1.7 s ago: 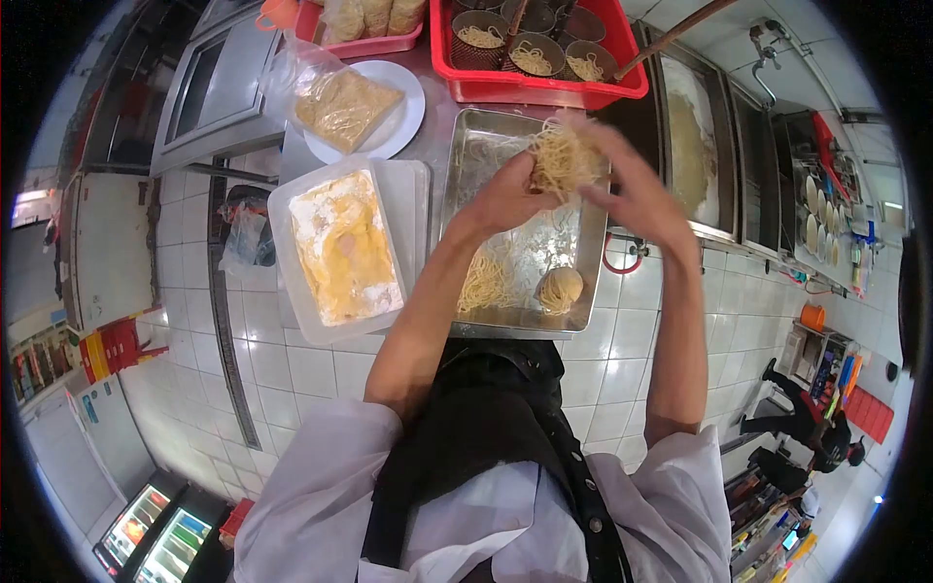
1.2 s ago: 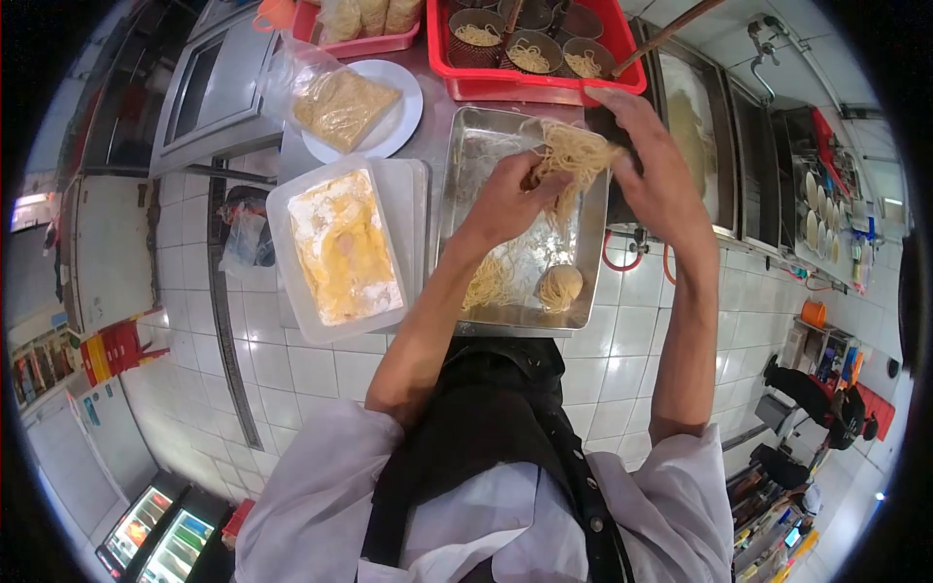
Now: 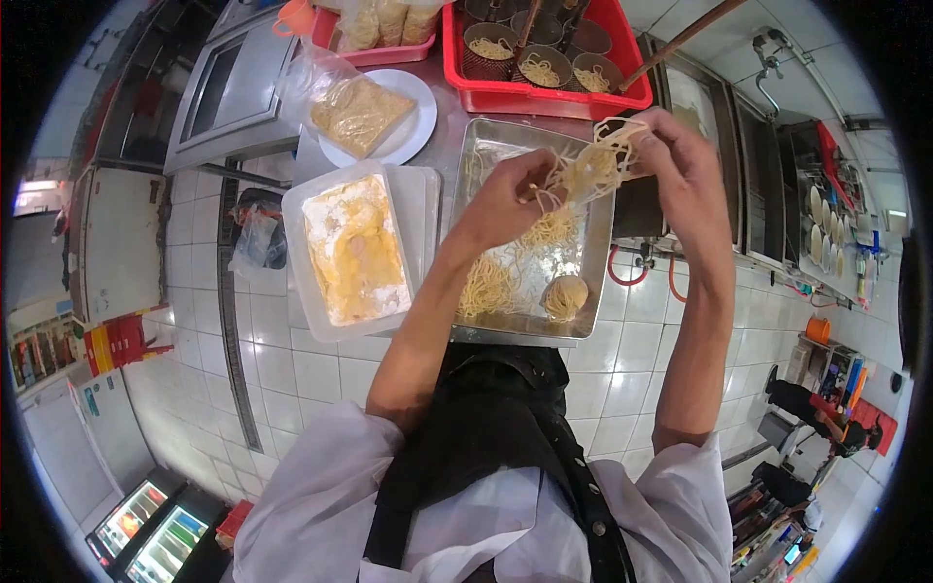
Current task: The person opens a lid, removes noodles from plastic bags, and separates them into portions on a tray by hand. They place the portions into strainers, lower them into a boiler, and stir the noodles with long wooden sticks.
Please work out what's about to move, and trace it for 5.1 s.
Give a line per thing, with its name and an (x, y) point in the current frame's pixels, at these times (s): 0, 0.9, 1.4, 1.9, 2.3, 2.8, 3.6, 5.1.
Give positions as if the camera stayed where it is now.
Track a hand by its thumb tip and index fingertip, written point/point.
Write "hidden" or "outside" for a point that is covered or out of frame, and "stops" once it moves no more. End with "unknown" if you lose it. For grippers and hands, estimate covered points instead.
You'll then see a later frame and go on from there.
portion of yellow noodles: (586, 172) (534, 200) (540, 208) (546, 195) (547, 205) (559, 182) (590, 30) (586, 44)
coiled portion of yellow noodles: (564, 297) (564, 297) (564, 297) (564, 297) (564, 297) (564, 297) (564, 297) (568, 233)
loose portion of yellow noodles: (485, 286) (485, 286) (485, 286) (485, 286) (485, 286) (485, 286) (485, 286) (504, 287)
left hand: (566, 194)/(566, 165) (500, 212)/(503, 177) (525, 232)/(536, 207) (516, 203)/(521, 201) (518, 200)/(519, 182) (539, 149)/(556, 165) (582, 16)/(609, 26) (497, 301)/(503, 265)
right hand: (624, 141)/(614, 141) (554, 211)/(555, 179) (555, 220)/(535, 190) (557, 209)/(554, 171) (557, 211)/(546, 181) (557, 189)/(548, 155) (614, 16)/(614, 3) (584, 246)/(584, 221)

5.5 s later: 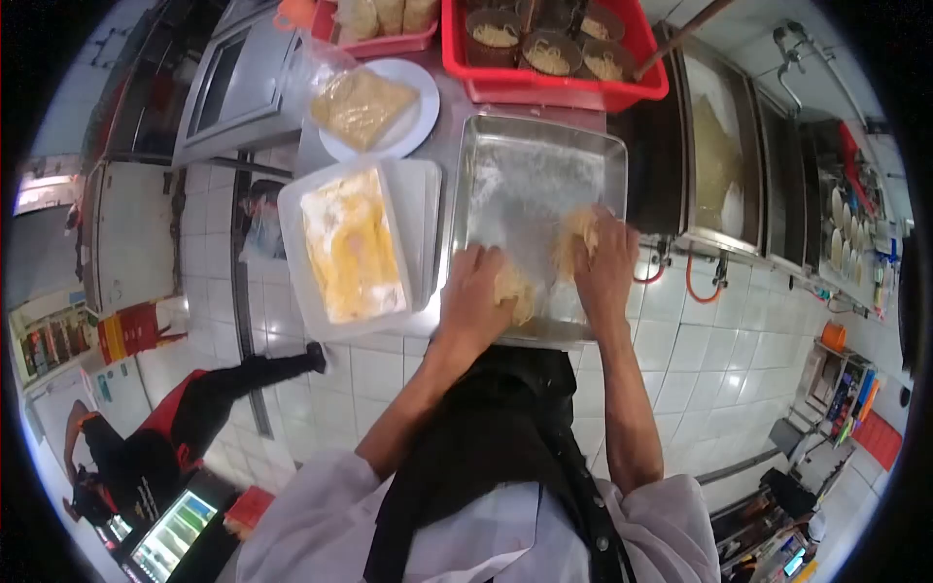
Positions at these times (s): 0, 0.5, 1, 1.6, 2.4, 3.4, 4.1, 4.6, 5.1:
coiled portion of yellow noodles: (579, 238) (591, 200) (591, 196) (559, 222) (559, 222) (559, 222) (559, 222) (578, 190) (583, 178)
loose portion of yellow noodles: (512, 289) (506, 255) (498, 229) (508, 240) (508, 240) (508, 240) (508, 240) (507, 265) (500, 286)
left hand: (507, 297)/(505, 269) (510, 273)/(501, 247) (511, 263)/(512, 234) (504, 285)/(510, 257) (497, 304)/(500, 284) (486, 314)/(488, 292) (496, 305)/(495, 283) (495, 304)/(500, 265) (573, 210)/(564, 159)
right hand: (581, 252)/(591, 215) (588, 228)/(598, 195) (593, 210)/(597, 178) (582, 335)/(583, 326) (646, 367)/(649, 357) (539, 397)/(536, 389) (650, 366)/(652, 367) (584, 206)/(591, 174) (611, 170)/(606, 149)

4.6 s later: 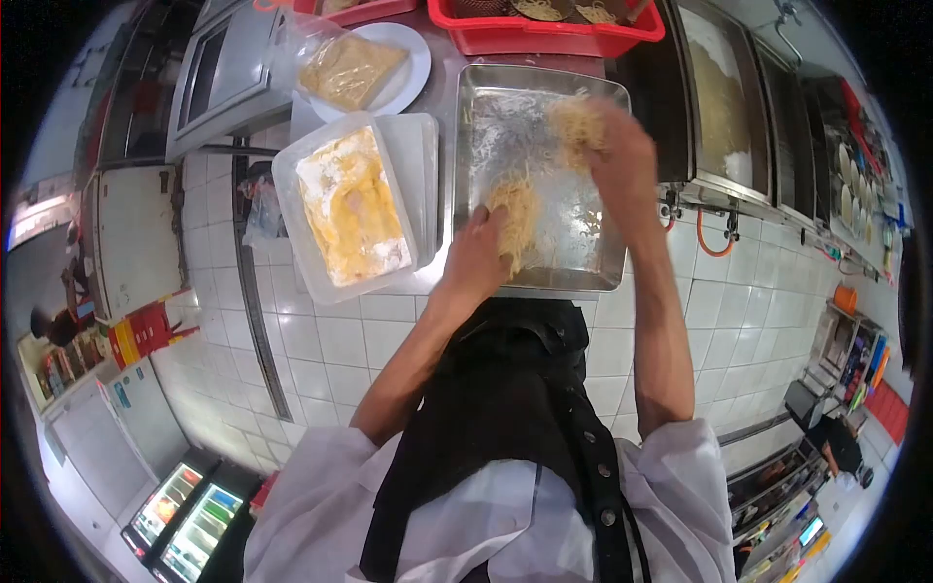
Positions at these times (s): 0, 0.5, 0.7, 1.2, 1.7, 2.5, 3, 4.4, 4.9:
coiled portion of yellow noodles: (579, 130) (582, 112) (607, 91) (544, 150) (606, 73) (611, 82) (589, 86) (546, 118) (557, 165)
loose portion of yellow noodles: (512, 213) (508, 234) stops
left hand: (502, 253)/(504, 213) (575, 147)/(561, 95) (578, 136)/(579, 109) (529, 142)/(529, 111) (579, 115)/(576, 64) (561, 138)/(557, 106) (561, 153)/(552, 124) (534, 159)/(539, 136) (532, 163)/(537, 144)
right hand: (586, 144)/(590, 111) (609, 97)/(603, 77) (652, 55)/(642, 38) (589, 119)/(578, 107) (632, 69)/(636, 30) outside (661, 8)/outside (554, 157)/(541, 115) (566, 174)/(546, 129)

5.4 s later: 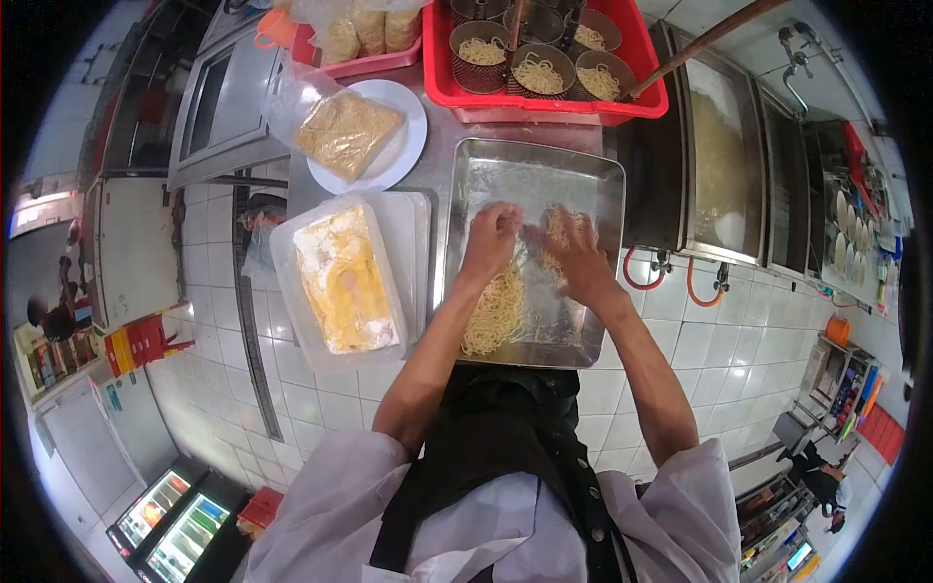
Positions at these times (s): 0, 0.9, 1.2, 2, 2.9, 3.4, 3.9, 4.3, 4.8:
coiled portion of yellow noodles: (558, 238) (543, 39) (541, 26) (533, 34) stops
loose portion of yellow noodles: (494, 309) (494, 309) (494, 309) (490, 319) (611, 229) (546, 263) (598, 276) (541, 277) (528, 329)
left hand: (514, 222)/(519, 215) (542, 16)/(561, 13) (525, 11)/(543, 10) (472, 301)/(470, 293) (550, 255)/(556, 212) (529, 289)/(525, 245) (508, 288)/(516, 264) (501, 320)/(506, 298) (493, 306)/(498, 281)
right hand: (566, 262)/(543, 229) (539, 34)/(526, 19) (538, 13)/(541, 3) (509, 327)/(496, 300) (633, 248)/(630, 221) (594, 286)/(592, 253) (644, 329)/(632, 293) (598, 333)/(589, 304) (547, 303)/(554, 270)

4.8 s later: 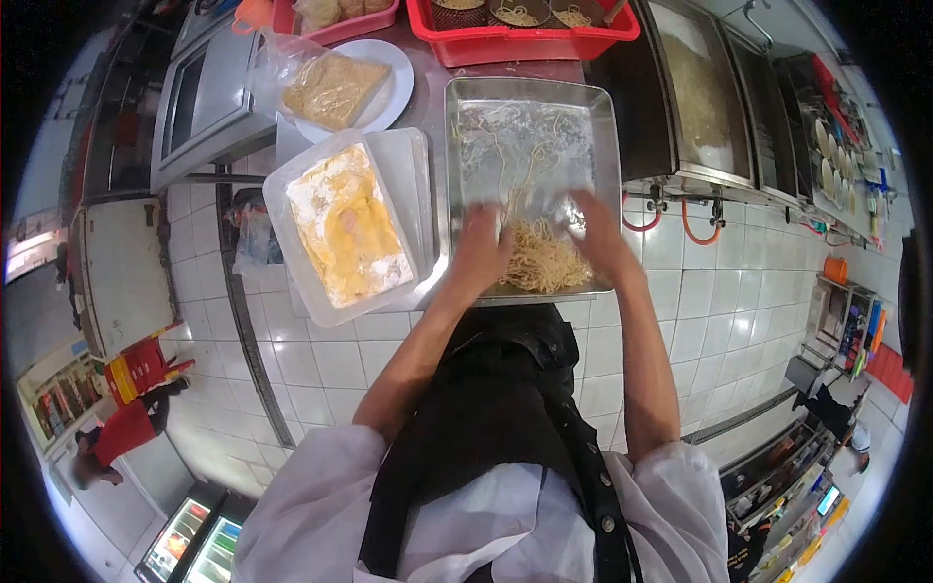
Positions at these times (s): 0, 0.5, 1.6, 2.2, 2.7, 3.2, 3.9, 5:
loose portion of yellow noodles: (541, 257) (533, 253) (539, 259) (524, 253) (527, 263) outside outside hidden
left hand: (502, 232)/(503, 206) (504, 190)/(506, 165) (492, 255)/(498, 237) (506, 265)/(513, 252) (507, 217)/(506, 224) outside outside outside
right hand: (556, 223)/(559, 188) (547, 266)/(560, 230) (529, 280)/(540, 229) (529, 267)/(532, 233) (525, 270)/(517, 241) outside outside outside

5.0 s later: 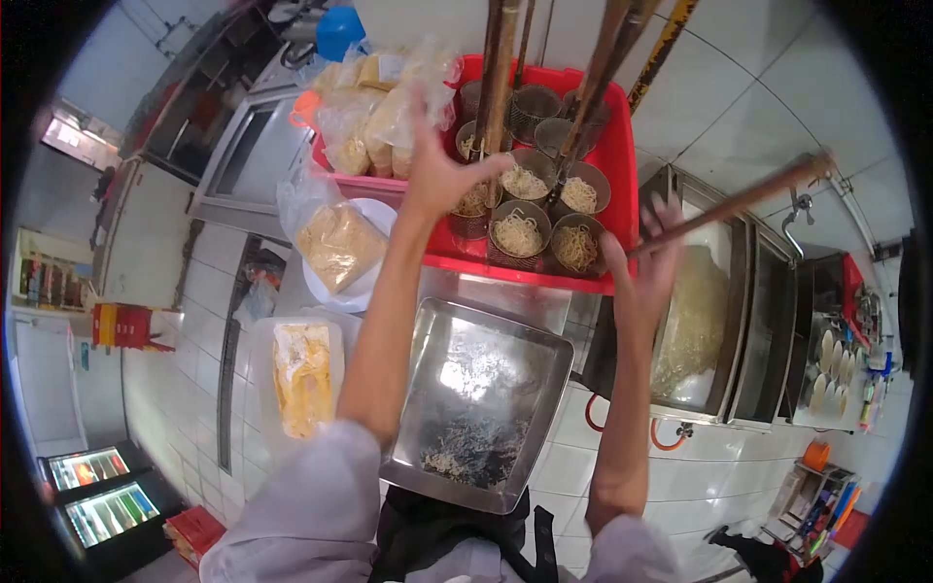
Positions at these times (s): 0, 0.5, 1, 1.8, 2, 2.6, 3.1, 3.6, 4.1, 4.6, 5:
bunch of wooden-handled noodle strainers: (499, 194) (497, 194) (496, 196) (490, 190) (501, 178) (498, 429) (696, 391) (698, 355) (674, 360) (701, 367) (687, 369)
bunch of wooden-handled noodle strainers: (580, 219) (586, 215) (581, 209) (580, 206) (618, 215) (718, 451) (728, 310) (735, 316) (740, 321) (751, 325) (732, 335)
long stirring sticks: hidden hidden hidden hidden hidden hidden hidden hidden (810, 403) (783, 395) (802, 406)
left hand: (504, 149)/(449, 103) (512, 135)/(516, 140) (515, 142)/(503, 150) (495, 117)/(493, 135) (459, 113)/(457, 132) (542, 450)/(493, 489) (762, 389)/(753, 408) (758, 351)/(748, 368) (736, 367)/(728, 352) (781, 339)/(780, 317) (763, 359)/(762, 353)
right hand: (613, 238)/(663, 205) (571, 157)/(581, 134) (581, 136)/(596, 108) (598, 110)/(593, 136) (702, 118)/(693, 144) (838, 382)/(821, 404) (763, 271)/(751, 276) (760, 280)/(751, 301) (756, 332)/(746, 317) (780, 398)/(780, 391) (805, 414)/(799, 408)

